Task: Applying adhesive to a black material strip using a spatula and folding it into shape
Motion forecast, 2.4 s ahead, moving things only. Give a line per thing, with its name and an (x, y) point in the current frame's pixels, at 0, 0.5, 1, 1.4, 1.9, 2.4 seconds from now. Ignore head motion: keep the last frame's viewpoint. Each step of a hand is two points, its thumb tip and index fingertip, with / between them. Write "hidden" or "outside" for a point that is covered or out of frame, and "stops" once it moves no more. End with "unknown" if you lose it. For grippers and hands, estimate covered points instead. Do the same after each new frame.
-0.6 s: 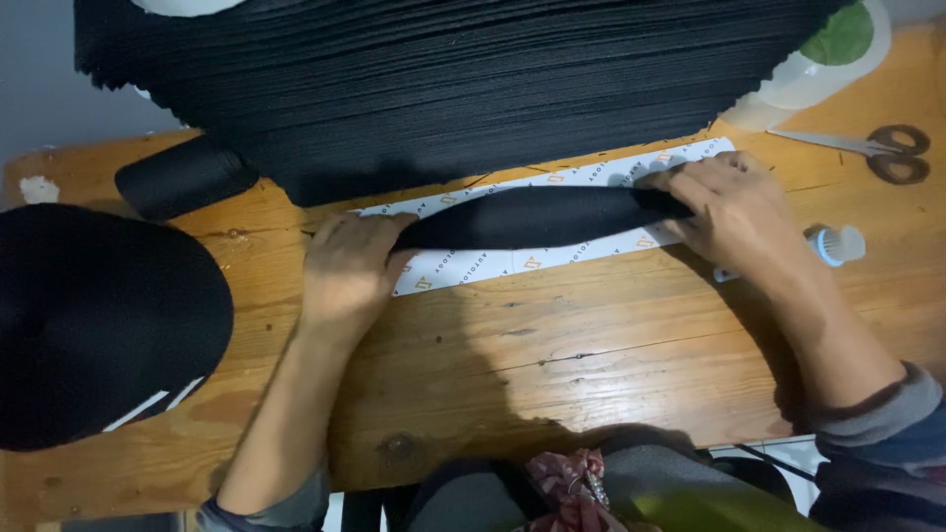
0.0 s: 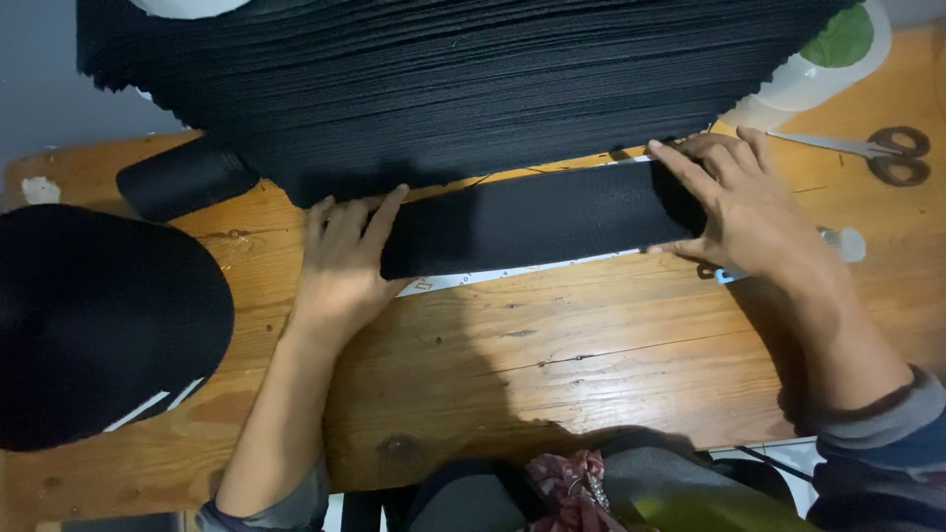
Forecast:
black fabric strip: (532, 220) (534, 210) (533, 202) (539, 202) (531, 205) (537, 210)
left hand: (427, 259)/(402, 190) (412, 263)/(397, 224) (411, 249)/(404, 224) (410, 237)/(408, 241) (400, 263)/(401, 206) (405, 242)/(401, 238)
right hand: (653, 258)/(655, 143) (673, 229)/(674, 163) (660, 215)/(656, 194) (661, 202)/(680, 193) (675, 232)/(659, 182) (673, 212)/(673, 198)

